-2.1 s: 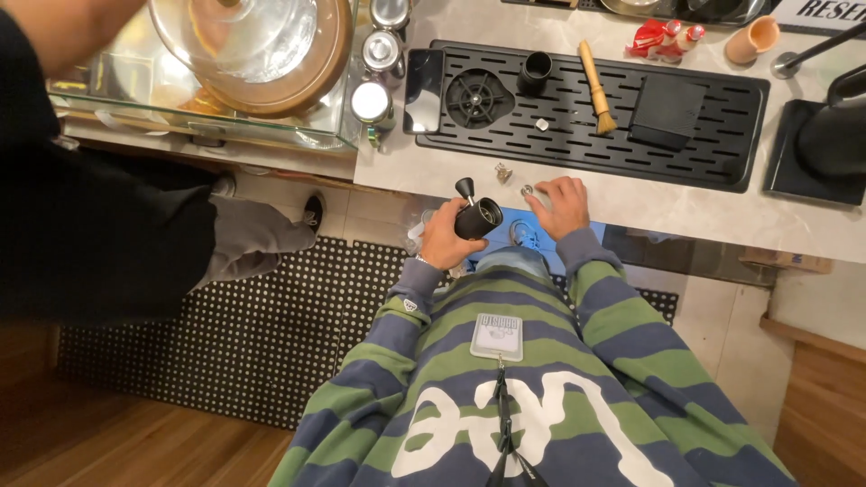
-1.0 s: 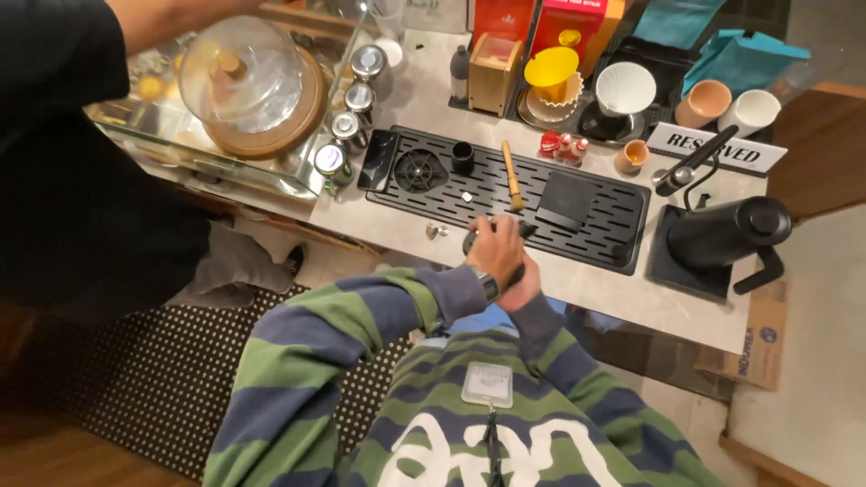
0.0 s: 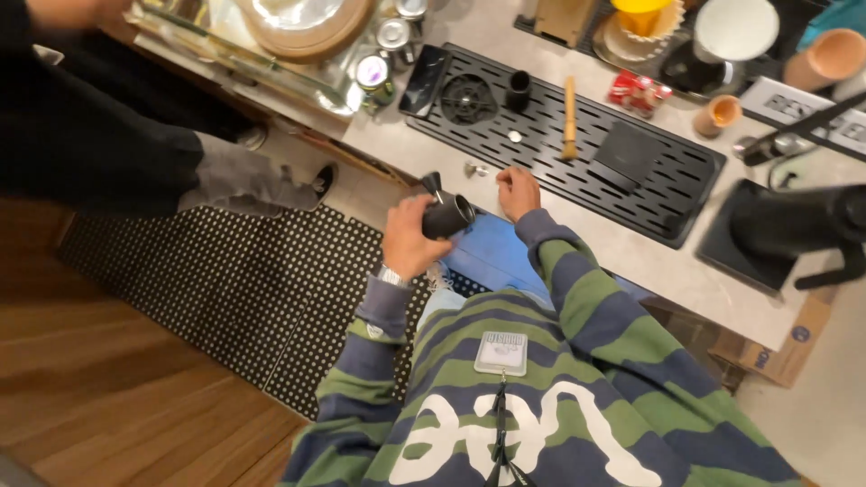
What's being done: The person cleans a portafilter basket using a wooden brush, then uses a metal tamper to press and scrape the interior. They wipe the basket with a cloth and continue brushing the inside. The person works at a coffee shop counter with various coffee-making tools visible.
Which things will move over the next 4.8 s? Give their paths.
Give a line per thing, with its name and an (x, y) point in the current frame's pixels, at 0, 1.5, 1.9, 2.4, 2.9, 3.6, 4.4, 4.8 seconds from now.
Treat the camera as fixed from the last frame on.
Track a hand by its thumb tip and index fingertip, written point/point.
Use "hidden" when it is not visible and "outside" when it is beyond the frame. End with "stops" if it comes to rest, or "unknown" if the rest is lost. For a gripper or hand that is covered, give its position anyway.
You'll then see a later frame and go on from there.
black cylindrical grinder body: (448, 216) (426, 199) (400, 227) (399, 223) (391, 204) (409, 204) (415, 175) (418, 166)
grinder crank handle with lid and metal shaft: (433, 187) (420, 170) (405, 207) (411, 214) (414, 198) (429, 195) (456, 185) (480, 179)
left hand: (445, 246)/(434, 202) (439, 183)/(411, 152) (429, 230)/(404, 200) (416, 235)/(411, 190) (394, 217)/(396, 177) (405, 217)/(424, 173) (409, 194)/(428, 144) (412, 183)/(432, 137)
right hand: (502, 183)/(499, 180) (455, 221)/(445, 183) (424, 221)/(429, 222) (414, 233)/(409, 196) (418, 202)/(424, 191) (413, 208)/(412, 195) (461, 188)/(445, 169) (484, 167)/(462, 161)

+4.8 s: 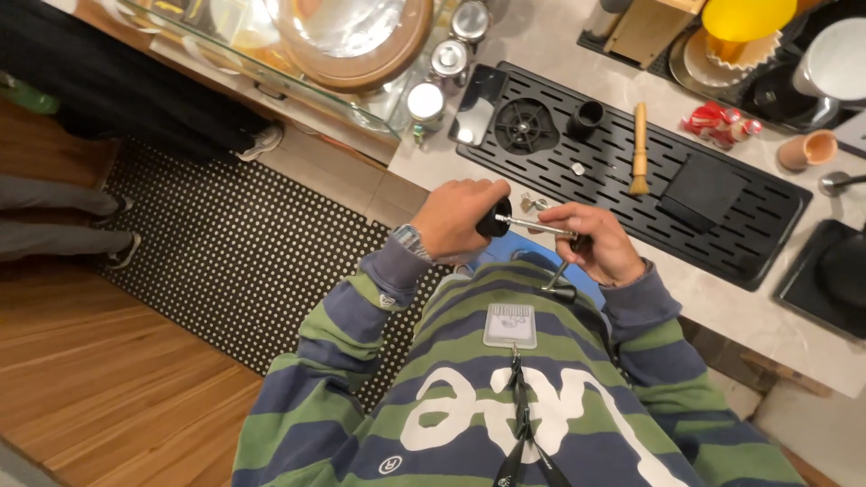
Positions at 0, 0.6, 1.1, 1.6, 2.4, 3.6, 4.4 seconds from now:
black cylindrical grinder body: (494, 218) (515, 202) (536, 210) (537, 215) (537, 227) (556, 234) (631, 236)
grinder crank handle with lid and metal shaft: (566, 235) (582, 217) (584, 203) (598, 203) (585, 207) (610, 213) (655, 215)
left hand: (486, 234)/(511, 188) (507, 223)/(527, 180) (544, 239)/(572, 164) (557, 242)/(578, 180) (561, 245)/(579, 176) (563, 224)/(580, 171) (653, 255)/(660, 166)
right hand: (571, 223)/(543, 213) (588, 204)/(556, 199) (591, 185)/(565, 187) (602, 184)/(580, 187) (593, 191)/(574, 181) (625, 198)/(611, 181) (657, 197)/(625, 188)

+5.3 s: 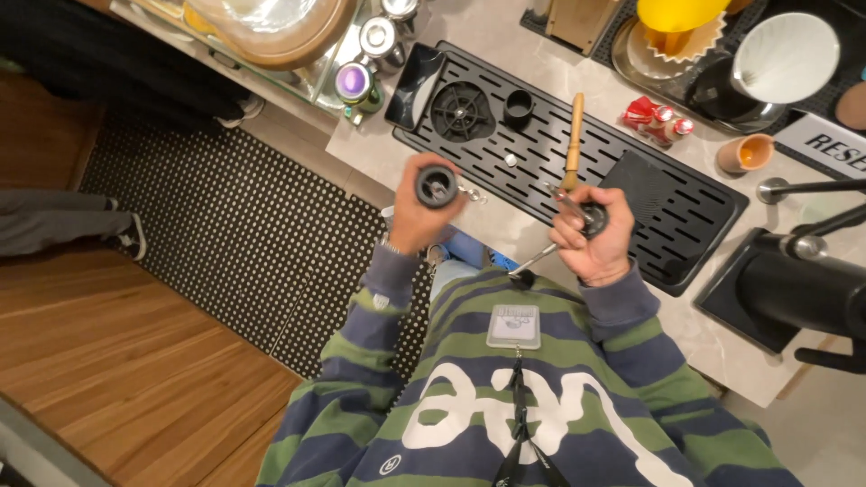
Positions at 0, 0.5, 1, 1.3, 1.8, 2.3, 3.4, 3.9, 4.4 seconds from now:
black cylindrical grinder body: (436, 188) (409, 168) (399, 172) (399, 172) (399, 172) (399, 172) (400, 168) stops
grinder crank handle with lid and metal shaft: (586, 218) (572, 227) (537, 223) (523, 225) (497, 231) (544, 203) (536, 157) (533, 169) (533, 169)
left hand: (464, 194)/(447, 162) (436, 158)/(402, 145) (495, 209)/(497, 194) (478, 216)/(478, 200) (496, 237)/(497, 216) (474, 237)/(464, 215) (435, 170)/(403, 148) (431, 161)/(407, 138) (419, 196)/(391, 178)
right hand: (598, 192)/(572, 199) (579, 201)/(556, 211) (545, 192)/(520, 207) (532, 190)/(504, 209) (521, 184)/(501, 184) (546, 167)/(543, 173) (547, 148)/(547, 128) outside outside

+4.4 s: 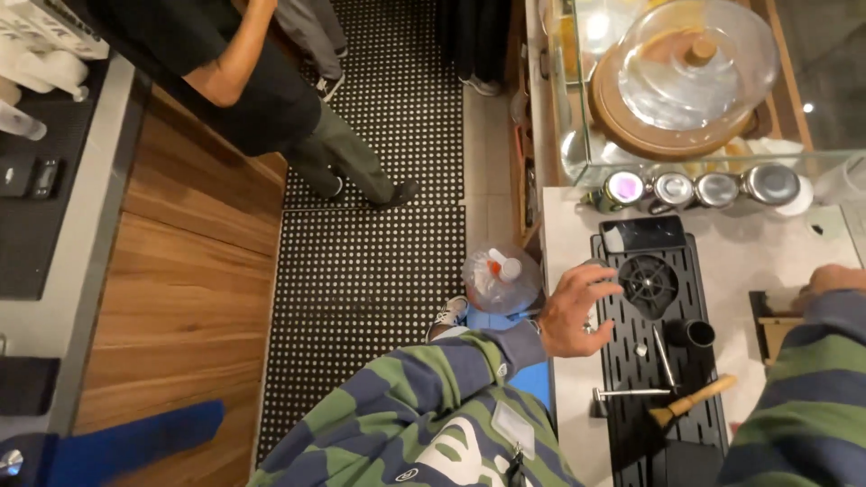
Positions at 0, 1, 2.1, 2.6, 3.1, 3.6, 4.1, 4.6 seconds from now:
black cylindrical grinder body: (600, 277) (610, 278) (610, 278) (580, 276) (472, 296) (408, 311) (390, 321) (388, 323)
gray rubber air blower: hidden outside (758, 440) (685, 381) (504, 299) (409, 309) (371, 320) (365, 322)
small steel cup: hidden (779, 309) (798, 303) stops
left hand: (609, 319)/(618, 291) (771, 330)/(795, 292) (598, 281)/(625, 238) (591, 298)/(595, 262) (479, 312)/(481, 275) (417, 329)/(419, 292) (398, 338)/(398, 302) (396, 341)/(397, 303)
right hand: (797, 301)/(819, 301) outside (783, 467)/(775, 450) (714, 399)/(695, 379) (534, 288)/(515, 285) (420, 287)/(419, 307) (371, 295)/(372, 306) (374, 296)/(372, 306)

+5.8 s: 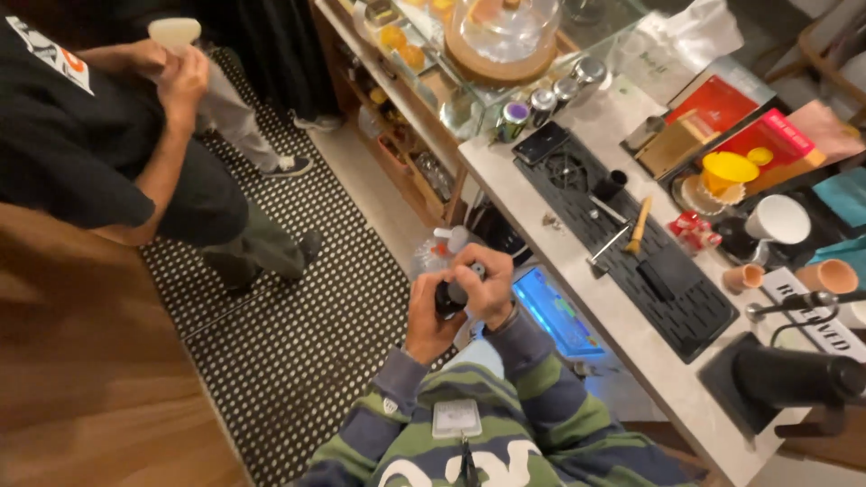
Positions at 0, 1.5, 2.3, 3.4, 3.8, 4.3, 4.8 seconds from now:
black cylindrical grinder body: (448, 299) (466, 291) (469, 303) (461, 329) (481, 327) (494, 327) (507, 322)
gray rubber air blower: (464, 285) (480, 274) (485, 283) (473, 313) (498, 318) (511, 316) (532, 304)
left hand: (466, 306)/(452, 279) (477, 305)/(472, 274) (480, 317)/(478, 280) (472, 338)/(466, 304) (493, 335)/(484, 294) (508, 335)/(492, 307) (517, 330)/(508, 302)
right hand: (452, 262)/(454, 280) (483, 244)/(475, 258) (493, 257)/(481, 269) (487, 288)/(473, 307) (519, 286)/(497, 310) (530, 284)/(507, 307) (558, 284)/(534, 295)

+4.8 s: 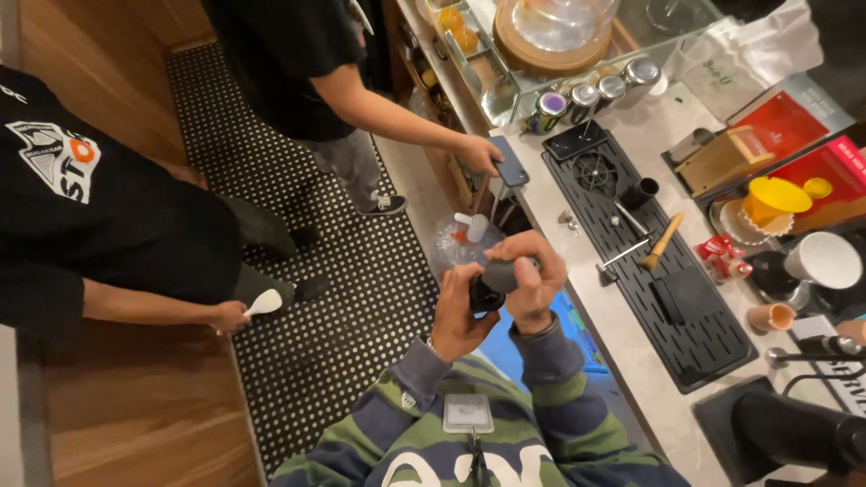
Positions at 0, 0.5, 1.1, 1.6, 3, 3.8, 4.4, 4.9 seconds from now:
black cylindrical grinder body: (484, 294) (528, 292) (547, 306) (546, 311) (520, 307) (488, 313) (496, 313) (506, 307)
gray rubber air blower: (505, 275) (580, 283) (594, 300) (599, 301) (608, 319) (655, 262) (655, 262) hidden
left hand: (494, 305)/(487, 273) (538, 304)/(535, 267) (561, 322)/(562, 281) (563, 328)/(558, 288) (502, 283)/(512, 298) (471, 286)/(474, 305) (472, 293)/(485, 296) (477, 289)/(495, 291)
right hand: (524, 251)/(503, 261) (610, 265)/(576, 266) (615, 273)/(583, 285) (619, 284)/(590, 286) (617, 300)/(591, 309) (659, 242)/(663, 247) (654, 236)/(679, 236) (624, 261)/(629, 262)

